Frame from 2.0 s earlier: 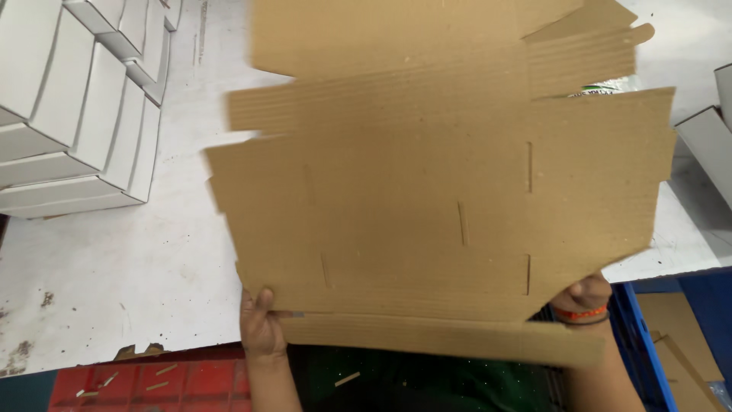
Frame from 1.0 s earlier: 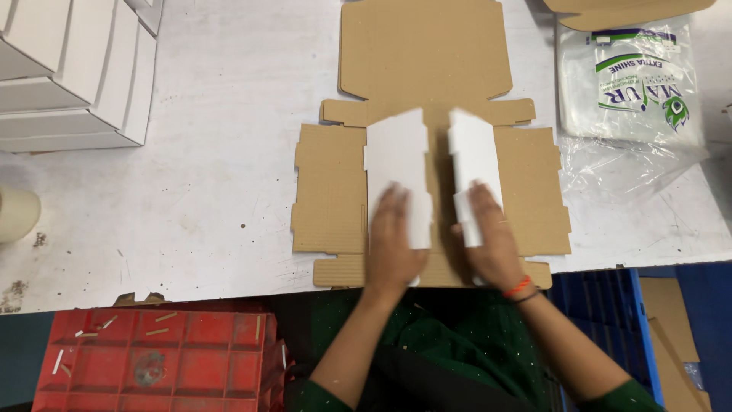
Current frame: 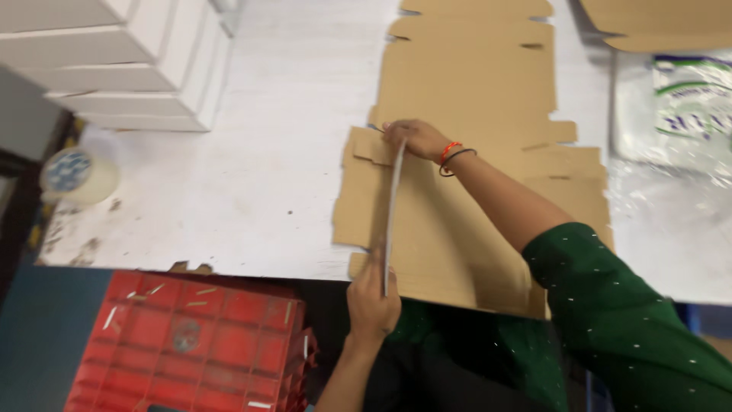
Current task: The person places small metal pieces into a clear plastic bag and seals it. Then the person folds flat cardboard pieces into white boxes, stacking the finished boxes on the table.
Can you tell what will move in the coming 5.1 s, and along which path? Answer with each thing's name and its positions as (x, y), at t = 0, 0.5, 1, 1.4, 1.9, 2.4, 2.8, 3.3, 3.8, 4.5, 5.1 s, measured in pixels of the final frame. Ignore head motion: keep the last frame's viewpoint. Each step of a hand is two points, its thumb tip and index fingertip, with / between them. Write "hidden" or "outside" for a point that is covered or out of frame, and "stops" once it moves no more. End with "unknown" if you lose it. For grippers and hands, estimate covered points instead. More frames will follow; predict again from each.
white and brown cardboard box: (463, 217) (466, 213) (479, 218) (472, 205) (469, 205) (468, 198) (450, 197) (442, 193) (432, 191) (441, 195) outside
left hand: (389, 265)/(382, 235) (387, 251)/(383, 224) (413, 267)/(417, 228) (407, 157)/(402, 151) (384, 187)/(382, 178) (502, 308)/(486, 290) (512, 287)/(485, 269) (521, 288)/(485, 270) (523, 265)/(501, 218) (521, 275)/(507, 230) (355, 211)/(334, 193)
right hand: (389, 126)/(385, 129) (415, 157)/(424, 160) (424, 194)/(415, 186) (470, 191)/(473, 191) (470, 188)/(476, 190) (547, 175)/(562, 177) (539, 166)/(583, 138) (550, 136)/(559, 123) (494, 132)/(492, 121) (505, 174)/(514, 152) outside

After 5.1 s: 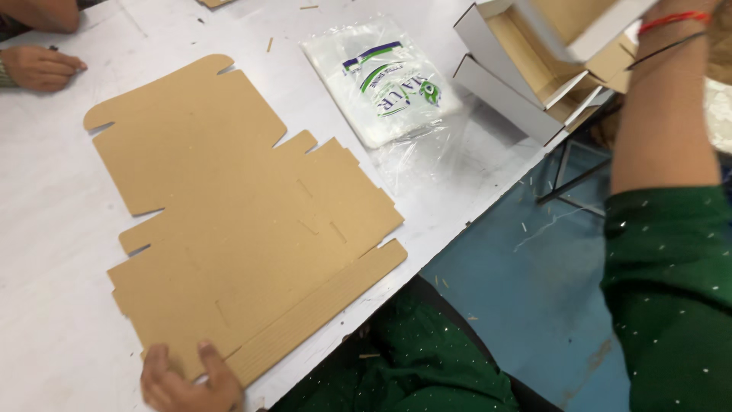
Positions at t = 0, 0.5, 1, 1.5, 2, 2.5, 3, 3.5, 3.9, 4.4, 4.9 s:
white and brown cardboard box: (578, 21) (548, 63) (471, 96) stops
white and brown cardboard box: (257, 252) (257, 252) (274, 247) (284, 253) (284, 246) (288, 250) (258, 259) (303, 268) (315, 291) (313, 274) (331, 269)
left hand: (209, 345)/(169, 350) (213, 351)/(194, 355) (189, 354)/(155, 364) (192, 364)/(177, 346) (185, 388)/(174, 366) (312, 286)/(280, 259) (238, 326)/(244, 306) (264, 348)/(248, 328) (276, 397)/(253, 378) (267, 355)/(247, 340) (275, 318)/(244, 306)
right hand: outside (570, 111)/(581, 114) (529, 129)/(528, 120) (397, 198)/(389, 188) (410, 201)/(400, 196) (327, 269)/(306, 243) (338, 318)/(318, 303) (263, 272)/(262, 275) (194, 248)/(212, 248) (244, 287)/(252, 279) (282, 256)/(293, 247)

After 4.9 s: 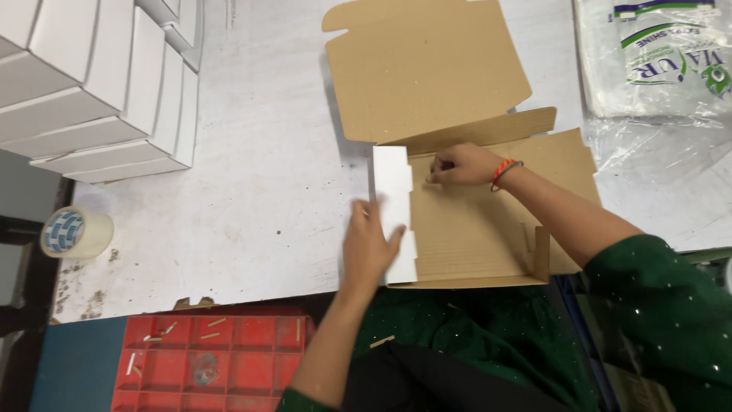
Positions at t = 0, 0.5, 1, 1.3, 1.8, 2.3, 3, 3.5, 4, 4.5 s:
white and brown cardboard box: (469, 217) (446, 205) (442, 205) (427, 198) (410, 203) (393, 205) (403, 201) (418, 157) (696, 108) outside
left hand: (404, 230)/(384, 205) (376, 165)/(366, 151) (416, 232)/(399, 193) (499, 285)/(478, 272) (502, 276)/(474, 270) (502, 251)/(466, 207) (499, 247)/(477, 194) (456, 259)/(427, 226) (394, 223)/(378, 206) (380, 230)/(372, 220)
right hand: (430, 183)/(440, 180) (437, 175)/(444, 180) (513, 151)/(530, 144) (502, 162)/(513, 163) (508, 121)/(494, 111) (439, 150)/(457, 122) (474, 155)/(482, 140) (503, 151)/(511, 108) unknown

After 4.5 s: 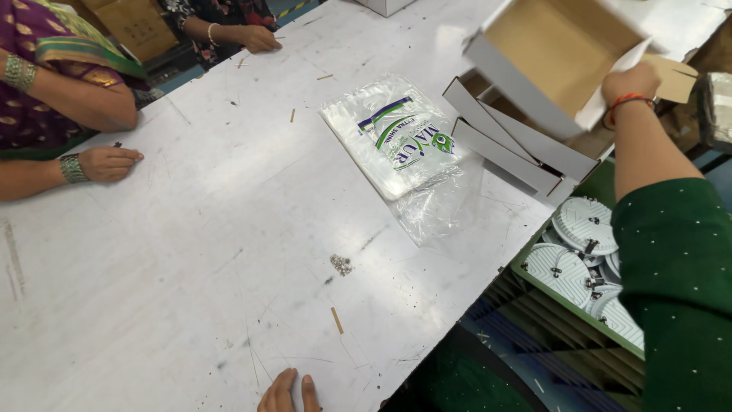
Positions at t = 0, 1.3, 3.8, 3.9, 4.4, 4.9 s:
white and brown cardboard box: (538, 135) (499, 116) (280, 66) (281, 65) (281, 65) hidden
white and brown cardboard box: (560, 57) (540, 67) (308, 20) (312, 25) (312, 25) hidden
white and brown cardboard box: (503, 158) (478, 138) (313, 112) stops
white and brown cardboard box: (480, 120) (465, 93) (298, 104) (297, 102) (297, 102) hidden
left hand: (304, 379)/(291, 375) (318, 368)/(308, 363) (316, 382)/(308, 380) (315, 383)/(307, 380) (314, 367)/(306, 363) (305, 367)/(297, 365)
right hand: (614, 72)/(622, 70) (557, 115)/(538, 124) (297, 141)/(307, 109) (311, 182)/(315, 152) (353, 302)/(351, 282) (360, 304)/(359, 288)

